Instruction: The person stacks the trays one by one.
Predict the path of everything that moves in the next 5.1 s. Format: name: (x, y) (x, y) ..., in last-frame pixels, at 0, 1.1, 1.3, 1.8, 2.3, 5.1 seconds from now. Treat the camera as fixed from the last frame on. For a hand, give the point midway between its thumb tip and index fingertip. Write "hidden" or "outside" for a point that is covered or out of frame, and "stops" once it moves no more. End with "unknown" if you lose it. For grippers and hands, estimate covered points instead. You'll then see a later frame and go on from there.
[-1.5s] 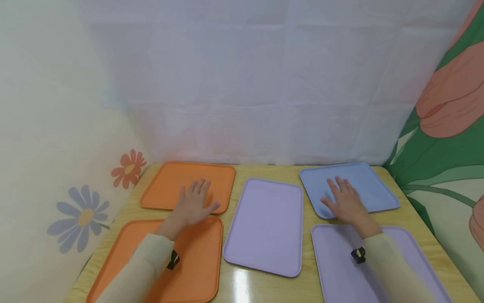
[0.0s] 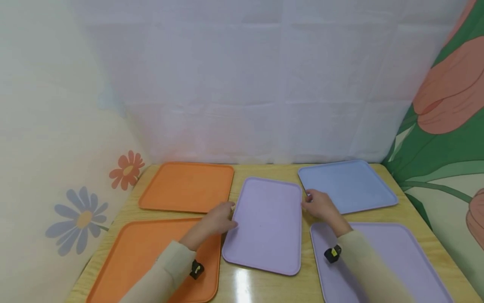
right hand: (288, 196) (282, 195) (286, 195) (309, 200) (334, 206) (399, 228)

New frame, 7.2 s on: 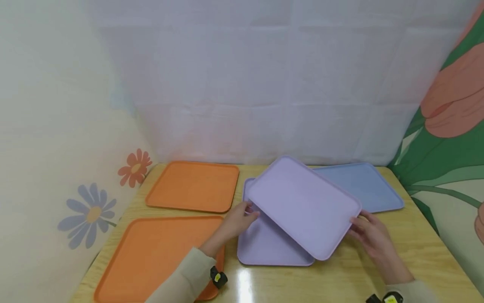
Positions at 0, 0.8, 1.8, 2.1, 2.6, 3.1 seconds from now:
purple tray: (302, 205) (286, 194) (282, 218) (281, 218) (278, 215) (275, 214)
left hand: (240, 207) (230, 193) stops
right hand: (336, 213) (312, 215) (299, 207) (298, 208) (296, 207) (290, 207)

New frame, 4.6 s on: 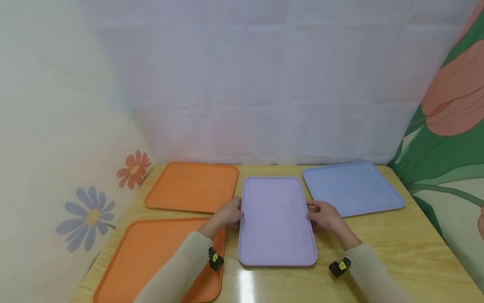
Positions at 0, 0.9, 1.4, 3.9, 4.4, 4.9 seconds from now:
right hand: (291, 209) (346, 196) (366, 191) (385, 196) unknown

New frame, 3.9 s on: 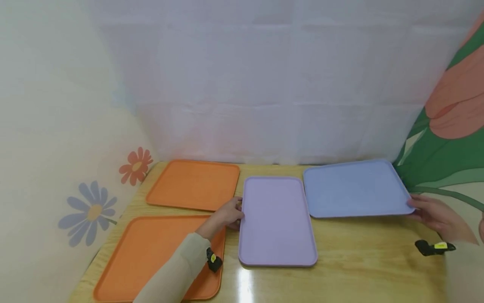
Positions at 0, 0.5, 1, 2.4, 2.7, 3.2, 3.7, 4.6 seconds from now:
blue tray: (355, 189) (356, 185) (356, 182) (293, 181) (292, 182) (285, 183) (282, 189) (281, 211)
left hand: (229, 207) (229, 207) (228, 207) (239, 190) (239, 189) (233, 188) (227, 188) (231, 193)

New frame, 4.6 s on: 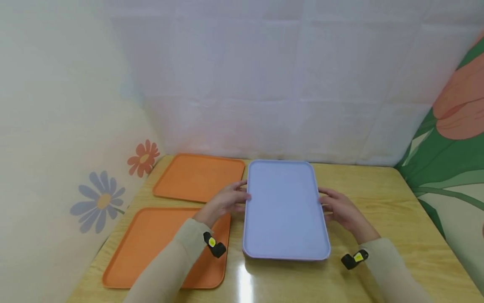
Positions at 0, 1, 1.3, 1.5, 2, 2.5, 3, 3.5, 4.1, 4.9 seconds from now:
left hand: (235, 187) (235, 189) (235, 190) (235, 190) (233, 194) (233, 196) (223, 191) (185, 192) (149, 201) (133, 210)
right hand: (300, 192) (297, 195) (296, 195) (295, 195) (294, 197) stops

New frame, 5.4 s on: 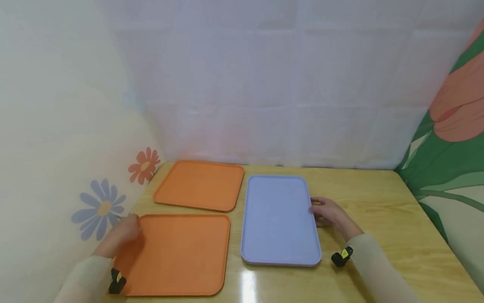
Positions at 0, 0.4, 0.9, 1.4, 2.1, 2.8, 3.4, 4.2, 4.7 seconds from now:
orange tray: (171, 242) (175, 241) (182, 240) (215, 219) (256, 211) (269, 197) (274, 208) (280, 209) (280, 211)

